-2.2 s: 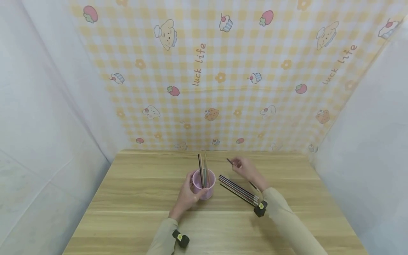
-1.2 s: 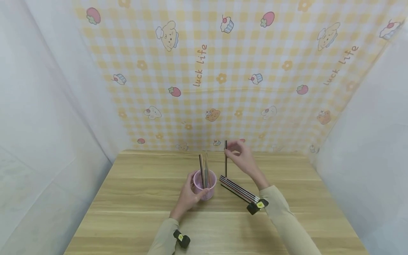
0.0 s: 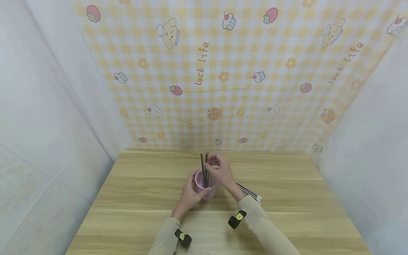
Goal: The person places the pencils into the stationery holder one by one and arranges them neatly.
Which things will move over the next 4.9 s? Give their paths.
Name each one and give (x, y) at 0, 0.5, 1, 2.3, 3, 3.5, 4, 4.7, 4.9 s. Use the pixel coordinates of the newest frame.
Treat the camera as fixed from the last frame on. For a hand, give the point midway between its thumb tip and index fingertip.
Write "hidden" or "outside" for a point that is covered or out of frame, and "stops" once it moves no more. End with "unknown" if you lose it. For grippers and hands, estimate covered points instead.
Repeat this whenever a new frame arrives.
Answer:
dark gray pencil: (241, 187) (241, 187) (241, 187) (241, 187) (242, 187) (242, 186) (242, 177) (234, 171) (231, 170)
right hand: (204, 163) (208, 164) (220, 165) (232, 179) (232, 180) (231, 180) (231, 171) (226, 165) (224, 164)

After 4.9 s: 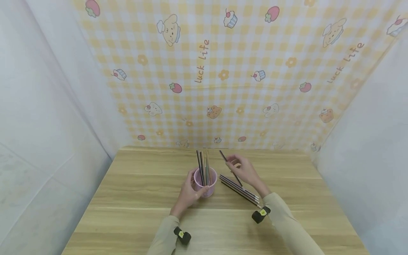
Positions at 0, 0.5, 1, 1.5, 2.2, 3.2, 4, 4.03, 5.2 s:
dark gray pencil: (231, 169) (227, 160) (219, 153) (210, 159) (201, 167) stops
right hand: (224, 162) (224, 155) (219, 148) (208, 152) (203, 166) (226, 165) (230, 175) (230, 176) (231, 181)

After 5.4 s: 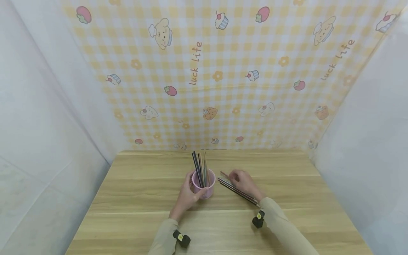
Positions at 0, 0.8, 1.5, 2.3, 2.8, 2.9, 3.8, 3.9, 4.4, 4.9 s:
reddish-brown pencil: (239, 185) (234, 172) (222, 159) (209, 163) (205, 170) (204, 170) (201, 170) stops
right hand: (228, 181) (225, 166) (220, 154) (207, 157) (201, 167) (201, 167) (217, 167) (219, 168) (227, 175) (231, 182)

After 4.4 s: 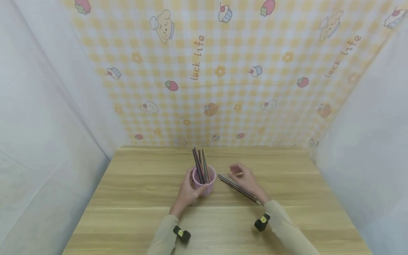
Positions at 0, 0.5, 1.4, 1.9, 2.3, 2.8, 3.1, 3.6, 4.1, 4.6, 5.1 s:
green pencil: (238, 186) (238, 186) (239, 185) (237, 184) (236, 179) (234, 173) (234, 169) (230, 159) (223, 153) (212, 150) (206, 160)
right hand: (227, 173) (231, 179) (230, 182) (229, 181) (228, 177) (228, 170) (228, 166) (227, 157) (220, 150) (210, 149) (204, 155)

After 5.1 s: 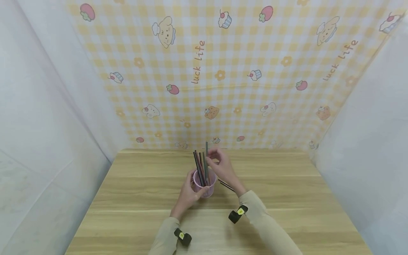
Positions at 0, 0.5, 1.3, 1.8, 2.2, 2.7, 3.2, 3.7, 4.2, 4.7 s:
brown pencil: (235, 190) (235, 190) (235, 190) (235, 190) (235, 190) (235, 190) (235, 190) (238, 189) (238, 187) (238, 182)
right hand: (205, 157) (205, 162) (207, 164) (217, 164) (223, 170) (227, 178) (229, 184) (230, 186) (229, 185) (230, 178)

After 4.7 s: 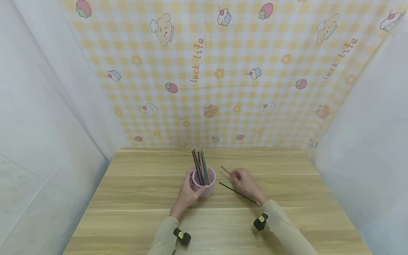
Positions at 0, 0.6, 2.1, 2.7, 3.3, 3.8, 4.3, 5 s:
brown pencil: (238, 181) (233, 173) (223, 149) (214, 159) (205, 168) stops
right hand: (229, 177) (227, 168) (222, 146) (213, 156) (206, 166) (212, 165) (220, 164) (227, 172)

